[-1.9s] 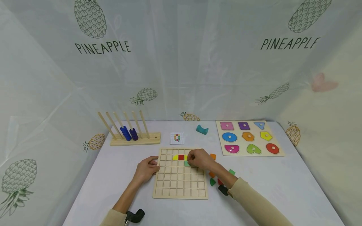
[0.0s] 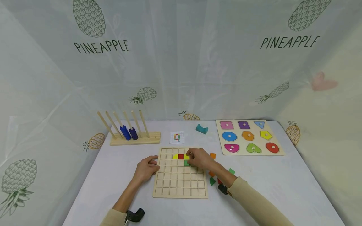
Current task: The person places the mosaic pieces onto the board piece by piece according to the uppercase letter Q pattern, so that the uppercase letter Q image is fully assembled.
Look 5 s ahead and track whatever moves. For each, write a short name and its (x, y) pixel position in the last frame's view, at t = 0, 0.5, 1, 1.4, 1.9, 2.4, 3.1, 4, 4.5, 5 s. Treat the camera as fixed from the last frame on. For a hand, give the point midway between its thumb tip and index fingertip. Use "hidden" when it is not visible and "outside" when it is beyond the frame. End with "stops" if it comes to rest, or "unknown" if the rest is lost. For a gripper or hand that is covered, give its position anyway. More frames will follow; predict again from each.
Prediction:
green square tile: (231, 171) (231, 171) (231, 171) (231, 171) (230, 171) (230, 169) (229, 167) (223, 162) (208, 160) (191, 164)
right hand: (188, 161) (188, 161) (205, 161) (228, 170) (232, 174) (232, 172) (230, 170) (225, 164) (209, 162) (192, 166)

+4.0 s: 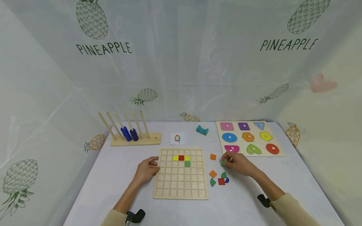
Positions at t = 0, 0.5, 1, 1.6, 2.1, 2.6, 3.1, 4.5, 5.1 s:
green square tile: (223, 163) (208, 161) (192, 165) (187, 168) stops
right hand: (225, 165) (210, 163) (193, 166) (187, 170) (187, 171) (187, 171) (187, 172) (209, 160) (213, 160)

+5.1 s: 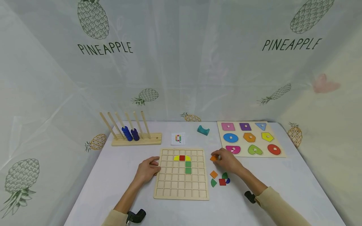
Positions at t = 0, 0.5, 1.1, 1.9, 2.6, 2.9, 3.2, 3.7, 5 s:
orange square tile: (213, 158) (213, 159) (209, 160) (196, 161) (178, 161) (176, 164) stops
right hand: (214, 161) (214, 162) (210, 161) (196, 162) (178, 162) (175, 164) (175, 164) (175, 164) (191, 163)

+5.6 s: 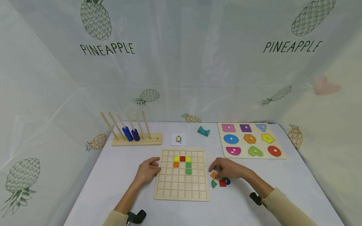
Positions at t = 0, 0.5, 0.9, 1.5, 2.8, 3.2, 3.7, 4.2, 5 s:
orange square tile: (214, 176) (214, 175) (214, 174) (214, 174) (214, 174) (209, 171) (189, 168) (177, 170) (176, 171)
right hand: (214, 177) (214, 179) (214, 178) (214, 178) (214, 178) (208, 173) (189, 170) (178, 169) (176, 172)

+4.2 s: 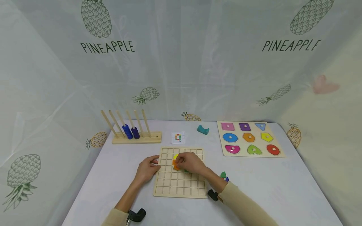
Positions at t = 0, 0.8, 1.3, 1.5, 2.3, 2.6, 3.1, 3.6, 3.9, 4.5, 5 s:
green quarter-circle tile: (212, 181) (212, 181) (212, 181) (212, 181) (212, 181) (212, 181) (212, 182) (210, 183) (209, 183) (202, 178) (188, 177)
right hand: (177, 167) (175, 169) (175, 170) (175, 171) (194, 168) (209, 175) (212, 186) (209, 187) (208, 187) (202, 181) (188, 181)

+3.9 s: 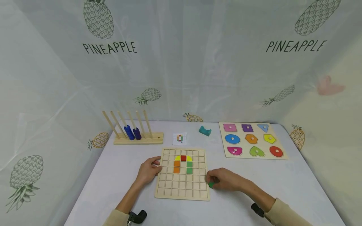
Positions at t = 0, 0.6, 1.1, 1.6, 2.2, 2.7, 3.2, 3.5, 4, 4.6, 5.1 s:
green quarter-circle tile: (211, 185) (204, 180) (191, 179) (180, 177) (176, 177) stops
right hand: (211, 189) (204, 183) (190, 183) (180, 180) (176, 179) (176, 180) (177, 180) (178, 180) (191, 173) (222, 183) (223, 187)

